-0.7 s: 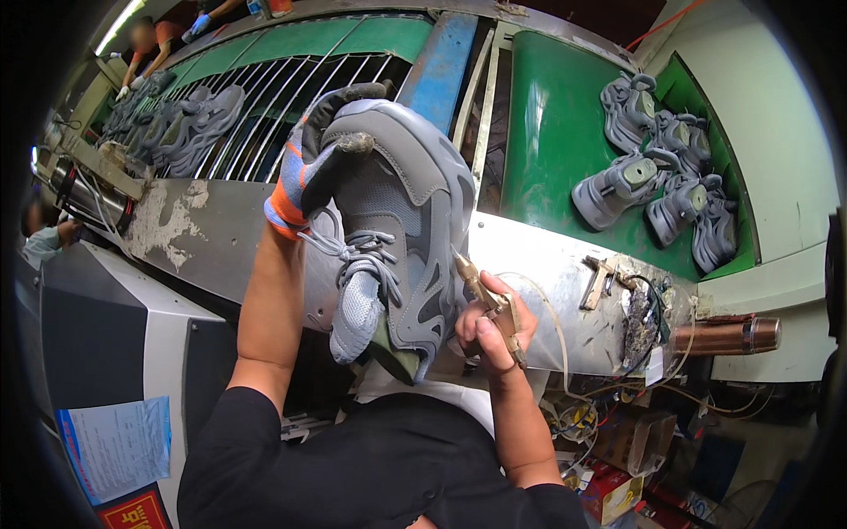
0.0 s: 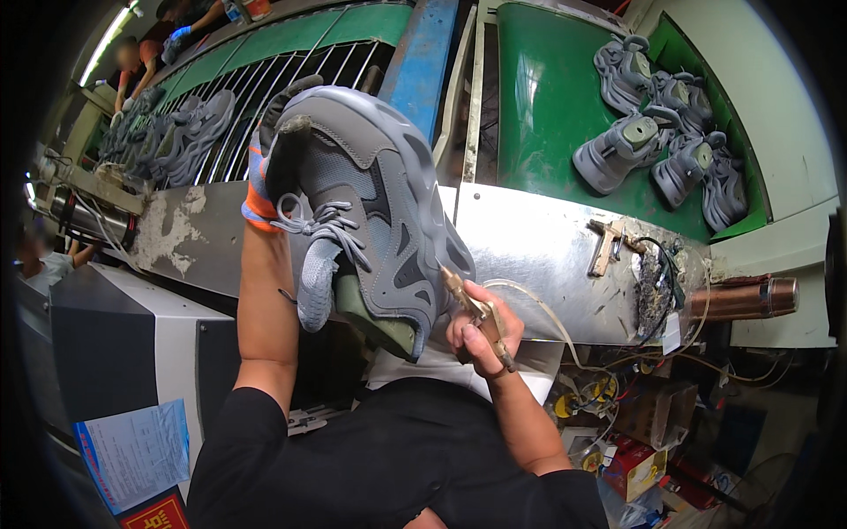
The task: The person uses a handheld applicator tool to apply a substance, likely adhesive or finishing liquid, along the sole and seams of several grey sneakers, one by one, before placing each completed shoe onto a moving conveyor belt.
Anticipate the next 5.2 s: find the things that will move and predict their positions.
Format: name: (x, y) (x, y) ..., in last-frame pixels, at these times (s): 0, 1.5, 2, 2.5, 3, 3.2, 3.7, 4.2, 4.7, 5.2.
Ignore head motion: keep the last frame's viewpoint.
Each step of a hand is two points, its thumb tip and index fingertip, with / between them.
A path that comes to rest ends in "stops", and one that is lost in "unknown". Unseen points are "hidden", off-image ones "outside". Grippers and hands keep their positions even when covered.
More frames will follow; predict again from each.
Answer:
grey sneaker on a green last: (367, 218) (348, 271) (359, 262) (371, 265) (375, 260) (373, 255) (362, 261) (463, 149) (597, 74) (588, 72)
brass applicator gun with hose: (479, 315) (426, 289) (448, 316) (506, 325) (498, 336) (487, 331) (632, 306) (632, 310) (633, 314) (640, 316)
left hand: (297, 121)/(315, 85) (309, 354)/(336, 349) (343, 332)/(387, 337) (399, 310)/(456, 336) (430, 278)/(487, 302) (447, 275)/(487, 289) (263, 295)/(241, 235) (376, 144)/(385, 133) (565, 84)/(557, 55) (205, 139)/(185, 117)
right hand: (465, 327)/(464, 283) (407, 297)/(410, 258) (432, 322)/(421, 290) (492, 337)/(480, 307) (478, 349)/(488, 302) (471, 340)/(480, 297) (631, 303)/(641, 278) (629, 309)/(633, 285) (630, 312)/(636, 290) (644, 309)/(653, 290)

